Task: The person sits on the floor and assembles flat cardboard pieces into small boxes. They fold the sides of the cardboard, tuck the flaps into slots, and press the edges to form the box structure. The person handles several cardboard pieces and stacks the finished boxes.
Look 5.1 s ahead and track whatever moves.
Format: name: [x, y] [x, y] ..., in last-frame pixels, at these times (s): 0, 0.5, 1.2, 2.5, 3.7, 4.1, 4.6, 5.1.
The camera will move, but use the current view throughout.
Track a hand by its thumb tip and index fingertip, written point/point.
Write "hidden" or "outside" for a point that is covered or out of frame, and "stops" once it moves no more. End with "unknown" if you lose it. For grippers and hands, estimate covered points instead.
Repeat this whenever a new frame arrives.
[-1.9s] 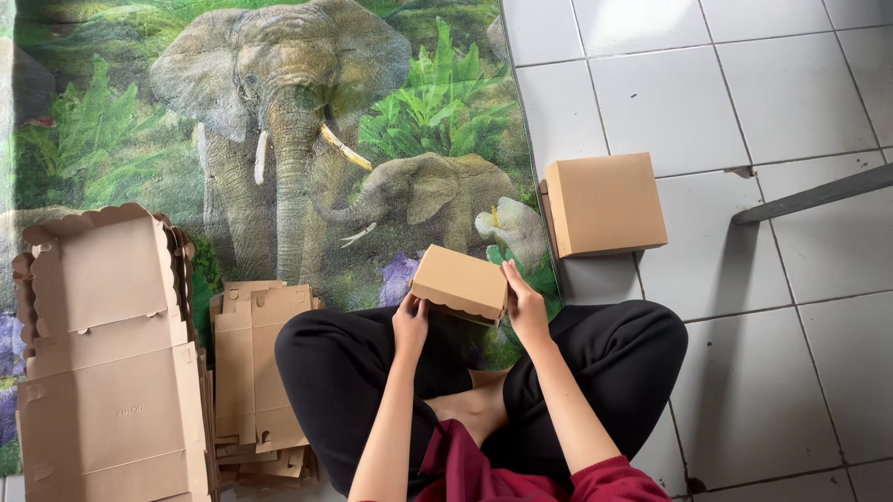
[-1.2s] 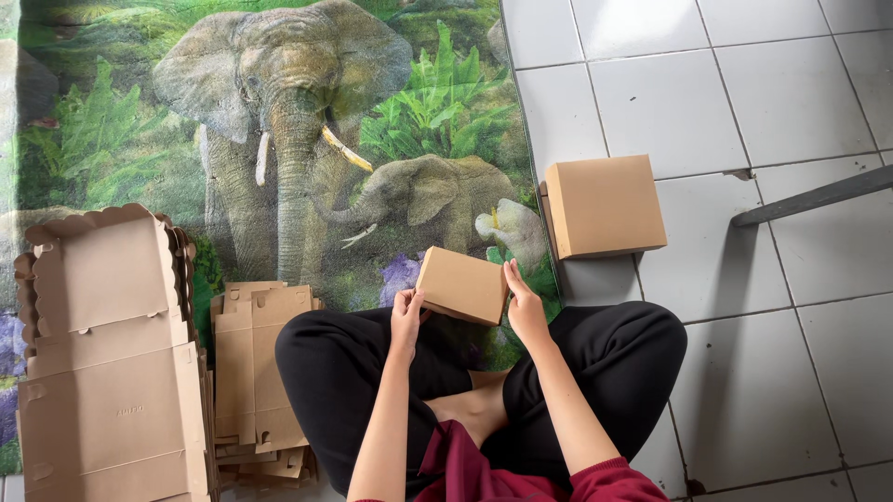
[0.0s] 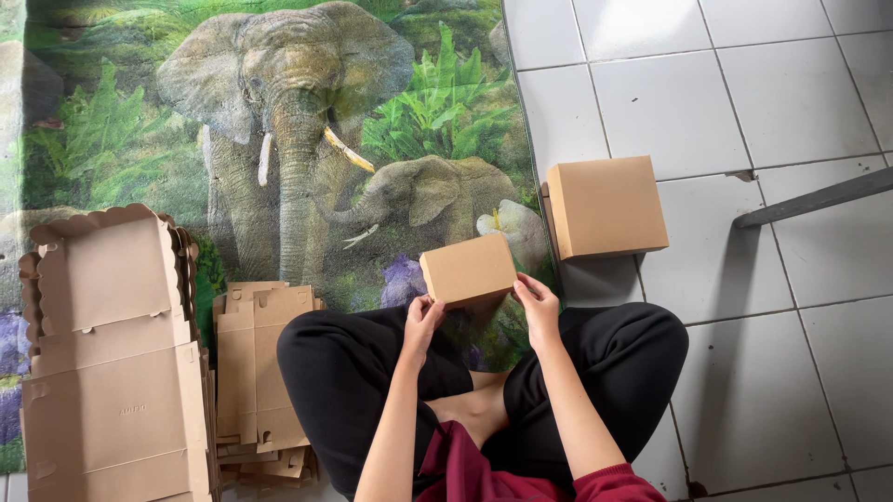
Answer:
left hand: [442, 299]/[436, 305] [451, 304]/[441, 307] [448, 303]/[439, 300] [425, 295]/[422, 284] [423, 295]/[426, 294] [436, 305]/[437, 304] stops
right hand: [513, 283]/[519, 274] [522, 278]/[526, 273] [515, 279]/[521, 269] [502, 301]/[506, 274] [509, 294]/[513, 268] [509, 300]/[534, 282] [507, 301]/[529, 281] [518, 287]/[527, 280]

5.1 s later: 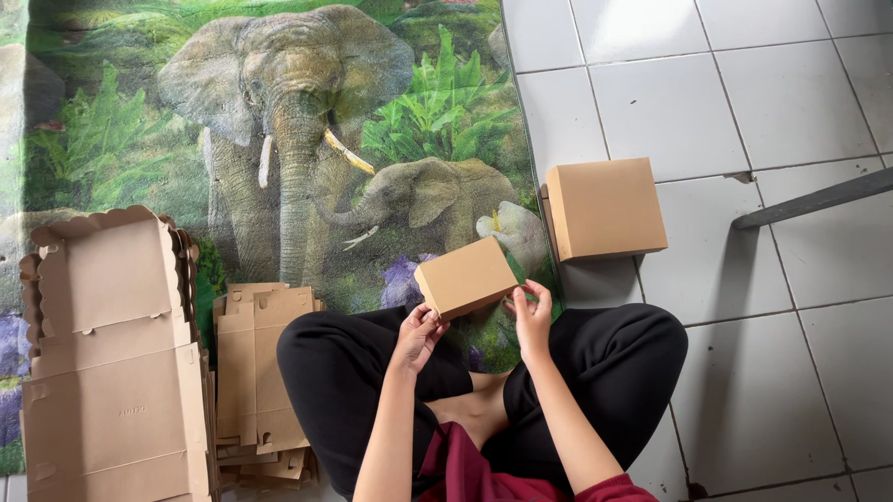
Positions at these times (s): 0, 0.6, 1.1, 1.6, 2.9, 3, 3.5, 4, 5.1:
left hand: [436, 312]/[434, 306] [439, 309]/[434, 301] [430, 304]/[426, 297] [431, 299]/[421, 295] [435, 301]/[428, 298] [434, 299]/[427, 295] [432, 299]/[426, 293] [430, 296]/[423, 292] [459, 312]/[457, 291]
right hand: [517, 289]/[526, 282] [512, 277]/[517, 276] [511, 281]/[518, 281] [504, 283]/[511, 281] [502, 287]/[510, 282] [501, 287]/[509, 281] [501, 286]/[508, 280] [500, 282]/[508, 278] [477, 298]/[462, 284]

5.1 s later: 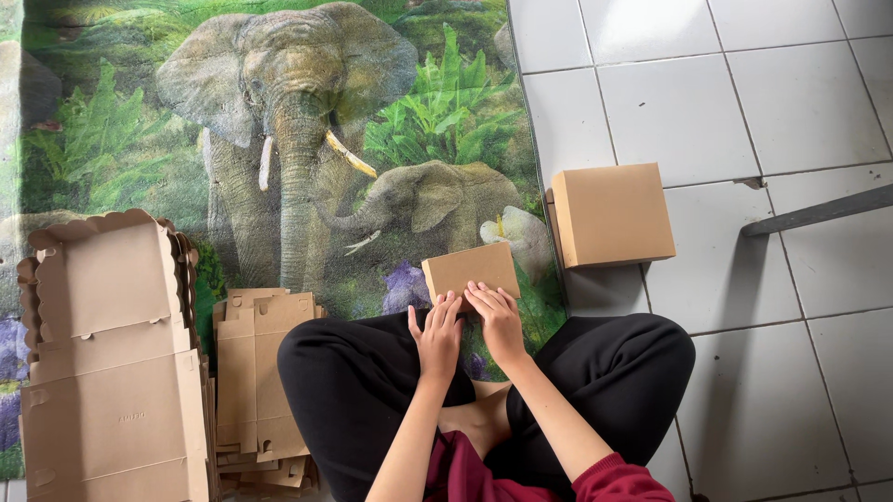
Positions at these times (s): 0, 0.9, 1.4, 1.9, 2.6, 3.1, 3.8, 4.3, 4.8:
left hand: [461, 321]/[459, 299] [454, 310]/[460, 301] [453, 308]/[460, 301] [453, 308]/[459, 301] [451, 313]/[457, 300] [446, 314]/[438, 285] [433, 302]/[420, 284] [420, 298]/[421, 294] [422, 298]/[424, 301]
right hand: [479, 307]/[465, 292] [478, 301]/[464, 297] [476, 311]/[465, 295] [475, 307]/[465, 294] [498, 302]/[516, 271] [493, 297]/[512, 277] stops

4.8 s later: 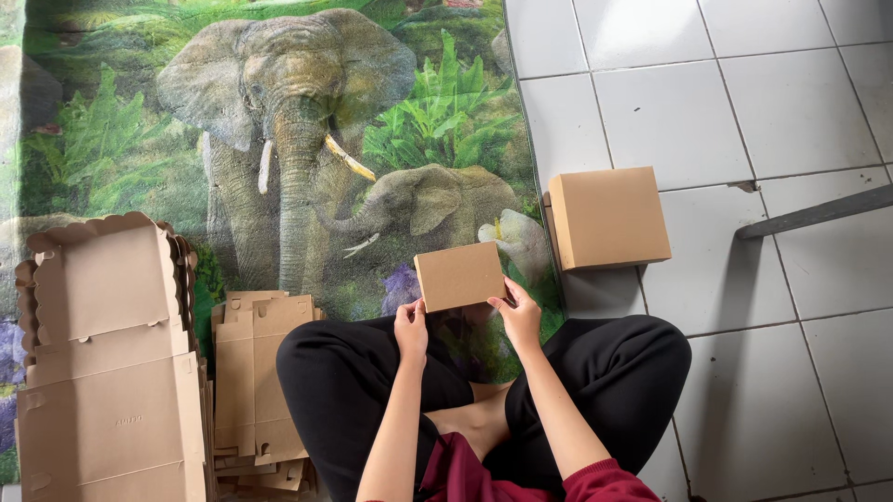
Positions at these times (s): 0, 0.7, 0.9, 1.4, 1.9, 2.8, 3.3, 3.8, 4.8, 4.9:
left hand: [420, 301]/[421, 305] [427, 298]/[426, 301] [434, 298]/[434, 298] [437, 301]/[437, 304] [428, 307]/[427, 295] [438, 306]/[431, 301] [435, 306]/[422, 283] [440, 309]/[433, 303] [437, 304]/[431, 282] [437, 304]/[431, 282]
right hand: [488, 298]/[505, 278] [490, 297]/[508, 277] [496, 294]/[512, 275] [499, 293]/[514, 273] [493, 296]/[509, 276] [493, 297]/[509, 278] [486, 296]/[501, 262] [415, 301]/[414, 273] [480, 323]/[475, 289] [496, 315]/[493, 279]

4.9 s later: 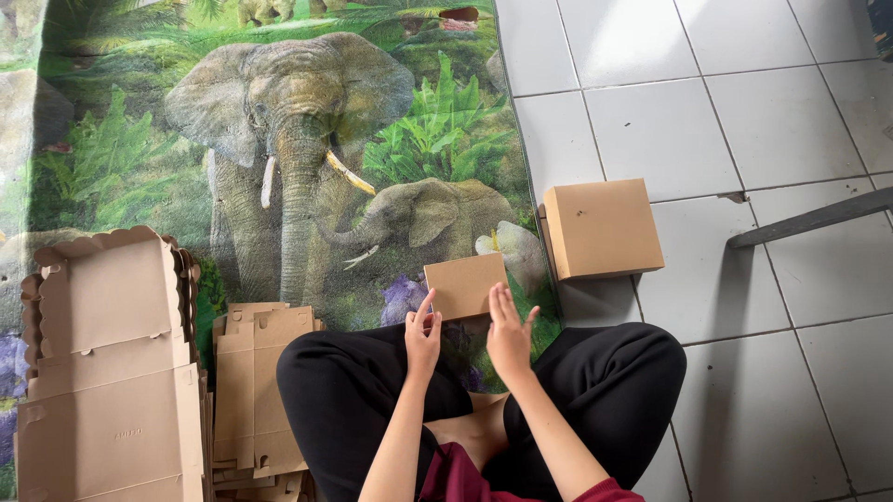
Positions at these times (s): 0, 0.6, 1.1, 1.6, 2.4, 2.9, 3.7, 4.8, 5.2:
small brown cardboard box: [467, 286] [467, 287] [466, 287] [467, 287] [492, 279] [724, 291] [644, 313] [637, 302] [637, 302]
left hand: [436, 314]/[430, 292] [437, 313]/[430, 292] [437, 314]/[431, 293] [438, 313]/[431, 293] [430, 316]/[430, 314] [429, 325]/[433, 316] [432, 330]/[432, 316] [368, 304]/[375, 288] [214, 433]/[185, 429]
right hand: [494, 324]/[491, 289] [512, 314]/[509, 285] [503, 274]/[513, 251] [503, 281]/[500, 272] [524, 293]/[541, 277] [763, 329]/[757, 327] [686, 332]/[688, 339] [473, 376]/[474, 338] [466, 371]/[464, 342]

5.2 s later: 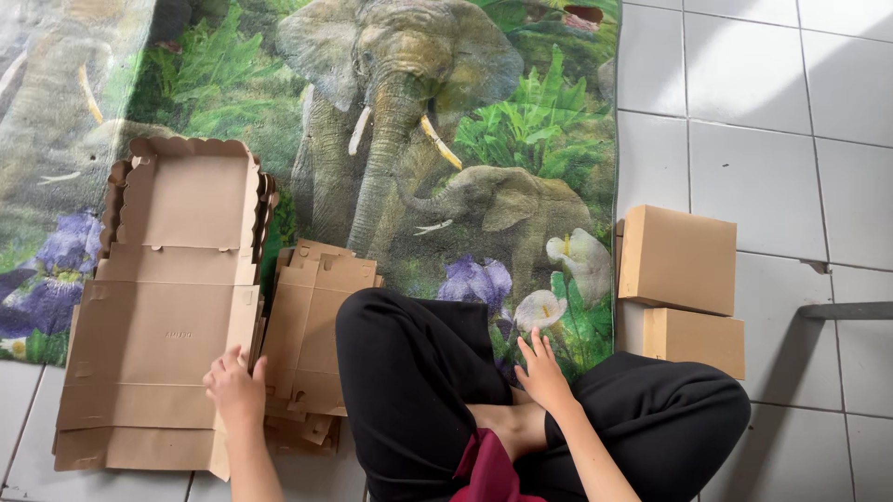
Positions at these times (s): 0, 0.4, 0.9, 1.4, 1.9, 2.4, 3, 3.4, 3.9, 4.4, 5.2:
unfolded cardboard box blank with scalloped lid: [174, 290] [177, 291] [164, 296] [232, 261] [428, 250] [475, 239] [552, 223] [544, 224] [603, 252] [506, 136] [513, 231]
left hand: [262, 360]/[236, 348] [241, 405]/[222, 397] [145, 402]/[143, 409] [332, 287]/[335, 304] [513, 338]/[512, 312] [458, 346]/[474, 345] [462, 307]/[474, 315] [427, 300]/[440, 303] [440, 209]/[477, 237] [409, 133]/[410, 128] [479, 289]/[482, 283]
right hand: [516, 367]/[519, 337] [519, 360]/[518, 341] [521, 353]/[515, 340] [465, 363]/[461, 329] [508, 337]/[504, 337] [538, 312]/[540, 304] [584, 321]/[592, 323] [581, 325]/[587, 314] [725, 378]/[716, 387] [722, 332]/[737, 307] [627, 324]/[620, 306]

